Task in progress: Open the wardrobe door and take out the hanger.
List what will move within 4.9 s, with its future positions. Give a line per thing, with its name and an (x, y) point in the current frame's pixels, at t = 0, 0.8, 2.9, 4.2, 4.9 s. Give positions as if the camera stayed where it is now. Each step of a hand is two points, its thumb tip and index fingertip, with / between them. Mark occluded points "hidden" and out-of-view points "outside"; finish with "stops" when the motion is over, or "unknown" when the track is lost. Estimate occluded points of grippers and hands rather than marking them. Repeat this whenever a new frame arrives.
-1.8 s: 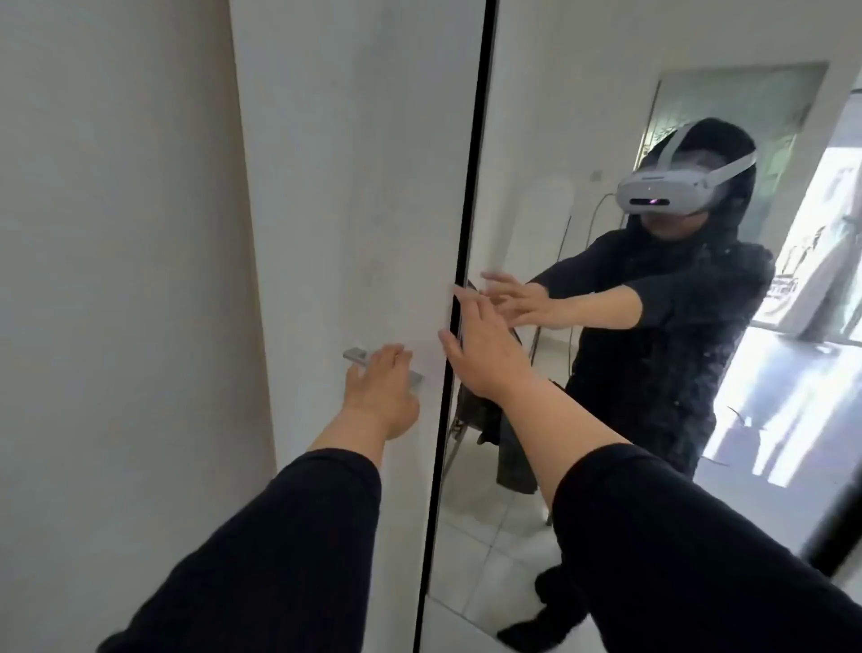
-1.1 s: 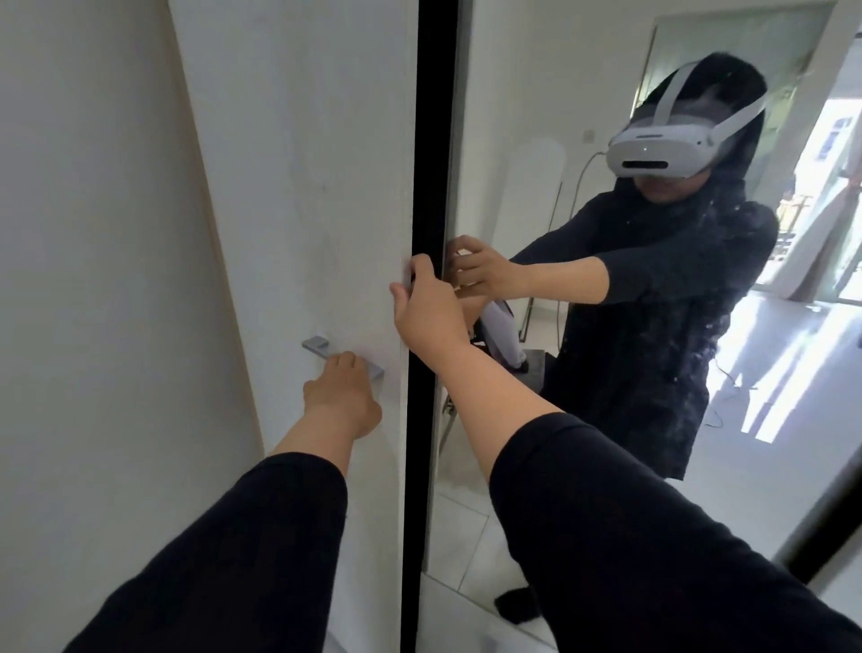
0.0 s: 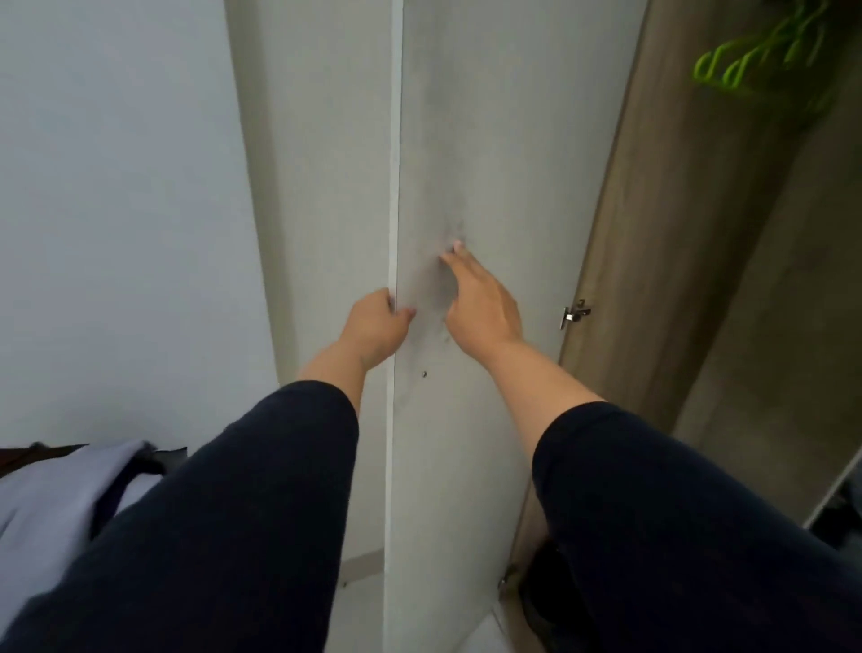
white wardrobe door: (485, 296) (480, 270) (487, 359) stops
green plastic hanger: (748, 61) (748, 61) (766, 52) (754, 75) (711, 220)
green plastic hanger: (781, 71) (781, 71) (787, 53) outside outside
left hand: (410, 306)/(404, 312) (408, 259)/(399, 199) (740, 81)/(743, 92) (731, 99)/(733, 104) (674, 262)/(672, 273)
right hand: (469, 301)/(449, 246) (518, 310)/(483, 292) (782, 38)/(780, 52) outside (715, 214)/(700, 236)

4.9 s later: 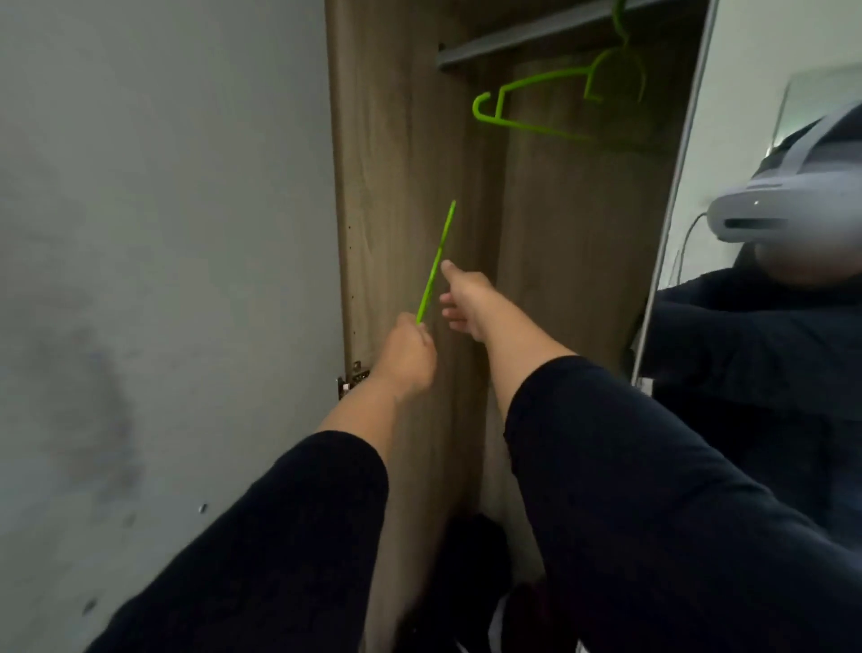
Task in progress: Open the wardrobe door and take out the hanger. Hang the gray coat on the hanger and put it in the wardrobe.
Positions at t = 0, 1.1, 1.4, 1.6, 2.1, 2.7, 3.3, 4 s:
green plastic hanger: (434, 276) outside hidden hidden hidden hidden hidden hidden
left hand: (419, 320)/(422, 330) outside unknown
right hand: (445, 262)/(440, 286) outside unknown

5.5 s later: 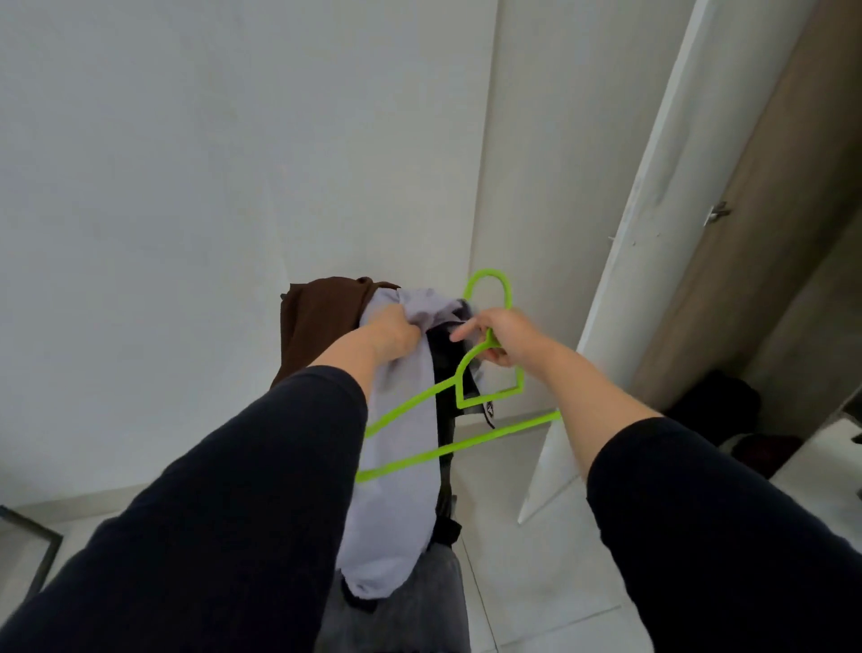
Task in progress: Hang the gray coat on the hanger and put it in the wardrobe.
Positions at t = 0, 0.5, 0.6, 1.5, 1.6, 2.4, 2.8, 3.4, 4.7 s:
green plastic hanger: (488, 397) (637, 426) (672, 432) (795, 504) (783, 494) (596, 394) (462, 365) (360, 331) (309, 299)
gray jacket with dark stripe: (404, 438) (449, 475) (462, 487) (678, 583) (680, 582) (506, 571) (423, 542) (354, 505) (339, 483)
left hand: (411, 326)/(408, 323) (482, 349)/(441, 308) (475, 361)/(449, 316) (724, 375)/(687, 363) (700, 379)/(675, 347) (411, 305)/(407, 275) (328, 285)/(330, 295) (313, 321)/(305, 308) (269, 285)/(265, 298)
right hand: (473, 330)/(457, 343) (623, 351)/(607, 369) (664, 353)/(643, 368) (830, 439)/(815, 449) (807, 432)/(797, 443) (604, 332)/(605, 357) (468, 300)/(453, 324) (377, 286)/(386, 284) (423, 395)/(426, 407)

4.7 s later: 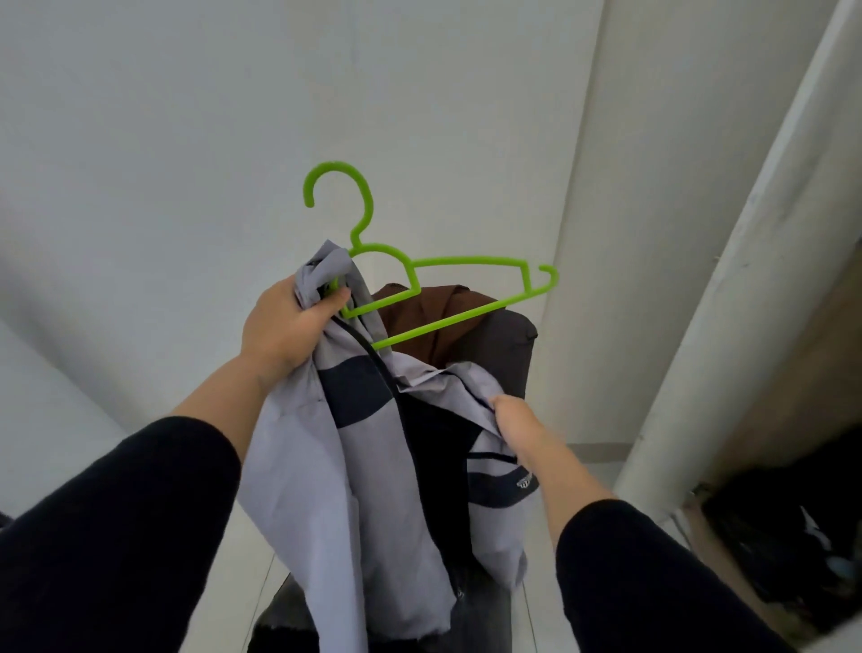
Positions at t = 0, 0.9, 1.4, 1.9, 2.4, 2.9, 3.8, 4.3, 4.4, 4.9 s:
green plastic hanger: (381, 299) (689, 314) (807, 412) outside outside outside outside outside outside outside
gray jacket with dark stripe: (391, 471) (670, 636) outside outside outside outside outside outside outside outside
left hand: (348, 284)/(345, 296) (632, 280)/(620, 320) (778, 365)/(773, 342) (799, 407)/outside outside outside outside (844, 332)/(836, 333) (833, 331)/(828, 330) outside
right hand: (483, 403)/(486, 415) outside/(844, 514) outside outside outside outside outside outside outside outside

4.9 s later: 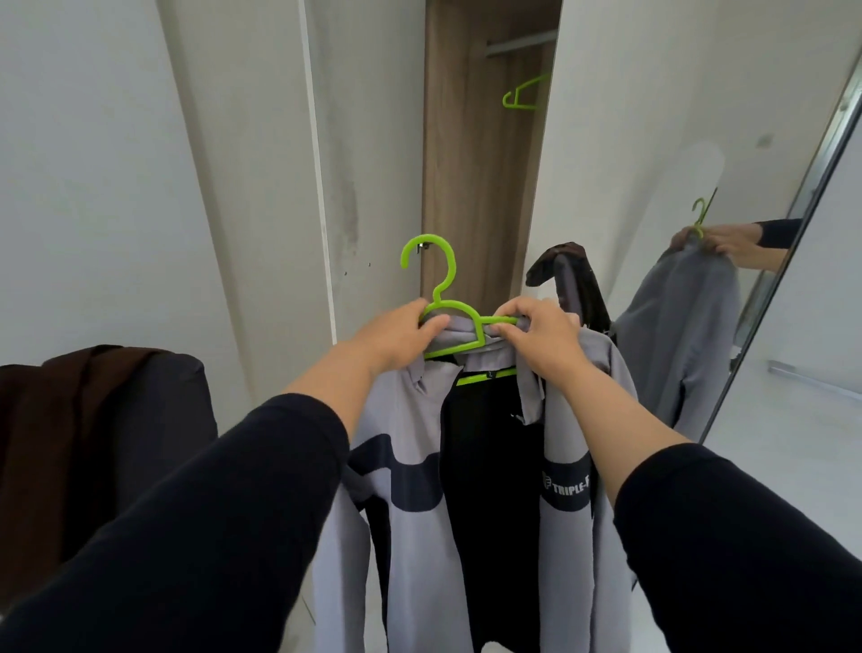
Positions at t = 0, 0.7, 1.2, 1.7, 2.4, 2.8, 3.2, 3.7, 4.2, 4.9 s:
green plastic hanger: (454, 346) (432, 328) (406, 322) (440, 305) (484, 312) (497, 272) (465, 218) (475, 199) (483, 175) (485, 135)
gray jacket with dark stripe: (465, 478) (429, 472) (419, 456) (462, 452) (505, 457) (488, 400) (430, 303) (439, 262) (468, 235) (466, 210)
left hand: (444, 316)/(435, 320) (405, 286)/(413, 282) (370, 300)/(381, 273) (408, 262)/(411, 276) (422, 249)/(425, 268) (399, 268)/(393, 283) (388, 207)/(383, 222) (416, 191)/(414, 196) (474, 164)/(450, 169) (494, 138)/(495, 148)
right hand: (489, 320)/(491, 322) (539, 361)/(546, 353) (454, 287)/(458, 272) (524, 288)/(510, 271) (542, 288)/(555, 295) (546, 251)/(566, 263) (502, 202)/(532, 216) (501, 183)/(527, 197) (503, 162)/(520, 169) (489, 152)/(485, 162)

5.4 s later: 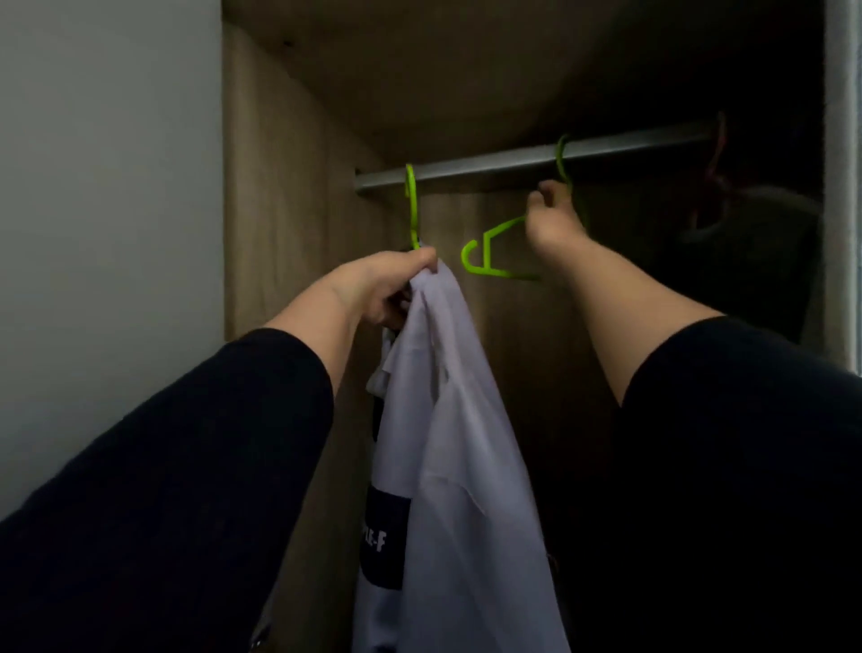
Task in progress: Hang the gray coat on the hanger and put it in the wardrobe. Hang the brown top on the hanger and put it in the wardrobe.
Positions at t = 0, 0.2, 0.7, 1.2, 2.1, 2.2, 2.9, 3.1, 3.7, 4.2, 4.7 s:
green plastic hanger: (415, 242) (426, 210) (446, 193) (432, 210) (438, 201) (438, 201) (438, 201) (438, 201) hidden hidden hidden
green plastic hanger: (545, 242) (543, 249) (545, 263) (532, 257) (588, 341) (608, 366) hidden hidden hidden hidden hidden
gray jacket with dark stripe: (444, 478) (437, 424) (446, 385) (451, 404) (483, 480) (480, 490) (410, 466) (410, 466) (410, 466) hidden hidden
left hand: (436, 270)/(430, 285) (444, 239)/(437, 257) (461, 227)/(458, 233) (453, 225)/(446, 250) (501, 276)/(464, 229) (505, 305)/(461, 240) outside/(615, 650) outside unknown
right hand: (534, 194)/(540, 186) (508, 185)/(514, 204) (528, 249)/(527, 254) (519, 223)/(532, 231) (590, 315)/(589, 314) (597, 343)/(589, 344) outside unknown

